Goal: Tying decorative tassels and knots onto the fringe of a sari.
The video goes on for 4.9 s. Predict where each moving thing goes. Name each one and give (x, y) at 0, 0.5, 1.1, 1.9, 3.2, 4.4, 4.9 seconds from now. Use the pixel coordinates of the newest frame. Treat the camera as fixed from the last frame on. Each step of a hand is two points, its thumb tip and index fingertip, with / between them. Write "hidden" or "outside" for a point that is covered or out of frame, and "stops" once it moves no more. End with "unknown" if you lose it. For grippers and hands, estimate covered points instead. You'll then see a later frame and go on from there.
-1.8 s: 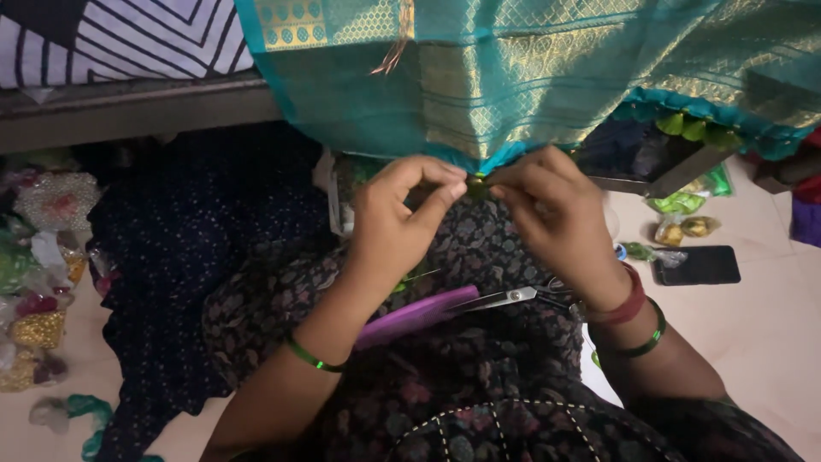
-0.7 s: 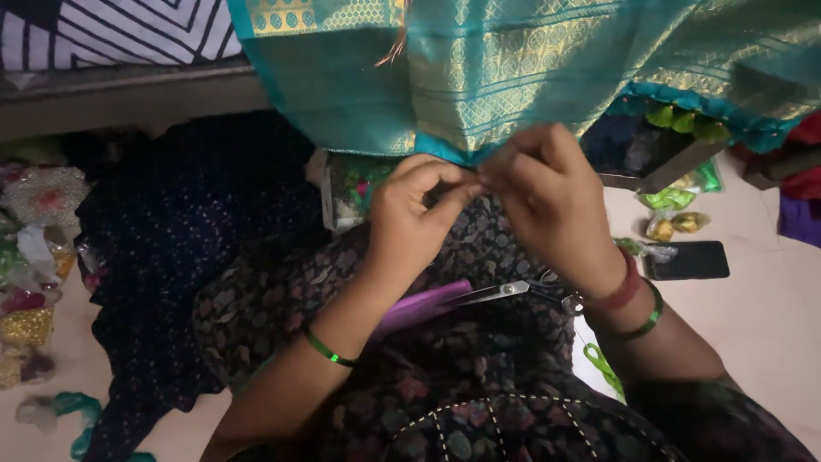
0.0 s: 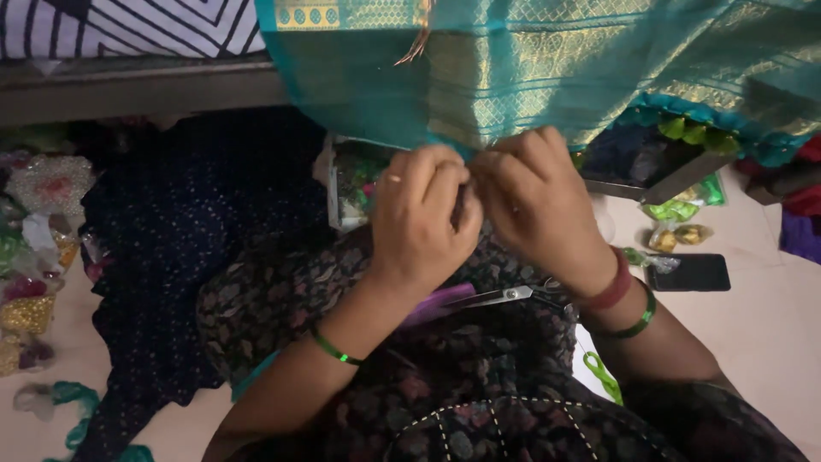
metal scissors with black handles: (518, 294) (518, 294) (518, 294) (518, 294) (542, 236) (504, 246) (509, 245)
teal and gold sari: (520, 71) (526, 80) (531, 81) (519, 92) (517, 67) (510, 61) (510, 64)
green thread tassel: hidden (483, 180) (494, 192) (473, 146) (472, 142) (461, 140) (465, 137)
left hand: (466, 182)/(460, 175) (478, 191)/(472, 186) (485, 195)/(471, 191) (459, 167)/(449, 166) (456, 154)/(449, 158) (445, 149)/(440, 155) (441, 157)/(435, 161)
right hand: (483, 180)/(479, 162) (539, 188)/(542, 178) (527, 191)/(532, 186) (533, 256)/(524, 245) (521, 292)/(560, 269) (532, 317)/(530, 309) (530, 317)/(536, 308)

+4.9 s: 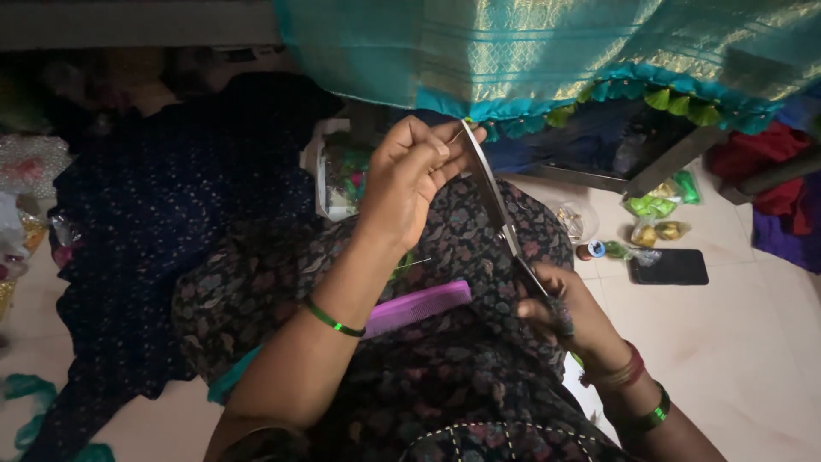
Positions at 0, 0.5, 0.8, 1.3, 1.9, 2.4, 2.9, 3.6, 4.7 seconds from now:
metal scissors with black handles: (508, 234) (575, 220) (585, 200) (585, 176) (571, 170) (532, 223) (496, 248) (491, 261) (491, 261)
pink plastic comb: (409, 308) (409, 308) (409, 308) (409, 308) (409, 308) (409, 308) (409, 308) (409, 308) (417, 342)
teal and gold sari: (516, 46) (520, 42) (519, 37) (524, 35) (532, 41) (522, 60) (522, 60) (498, 72) (504, 97)
green thread tassel: (463, 124) (464, 123) (465, 123) (466, 121) (475, 140) (460, 115) (460, 115) (443, 126) (458, 162)
sewing needle: hidden hidden (455, 165) (455, 144) (462, 163) (434, 193) (480, 245) hidden hidden
left hand: (439, 144)/(433, 148) (472, 110)/(476, 108) (467, 132)/(474, 139) (449, 156)/(453, 160) (456, 173)/(458, 181) (425, 199)/(423, 197) (472, 240)/(470, 236) (429, 121)/(432, 116) (476, 132)/(475, 145)
right hand: (523, 309)/(527, 300) (582, 291)/(595, 260) (599, 275)/(627, 235) (620, 227)/(663, 199) (637, 212)/(657, 192) (569, 258)/(572, 234) (503, 258)/(496, 229) (583, 219)/(586, 212) (442, 323)/(422, 311)

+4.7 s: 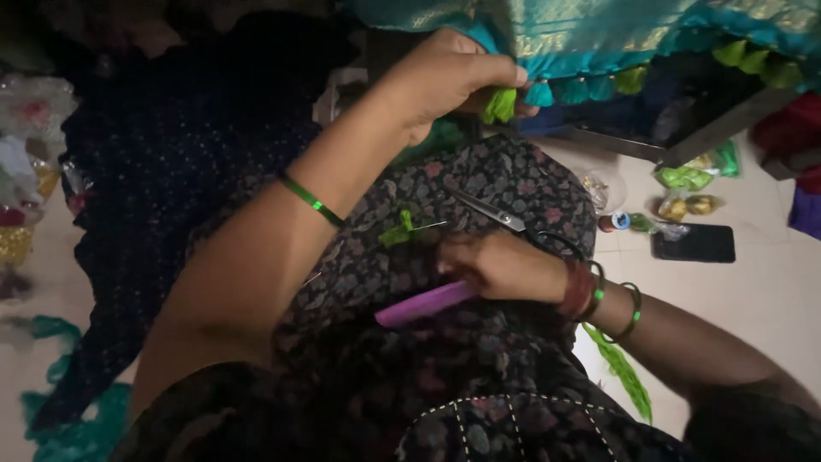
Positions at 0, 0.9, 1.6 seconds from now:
pink plastic comb: (439, 299) (538, 184) (625, 122)
teal and gold sari: (564, 26) outside outside
green thread tassel: (500, 105) (514, 94) (501, 93)
left hand: (524, 71)/(520, 88) (534, 60)/(537, 77) (520, 64)/(516, 79)
right hand: (462, 282)/(442, 269) (548, 208)/(539, 175) (597, 124)/(567, 96)

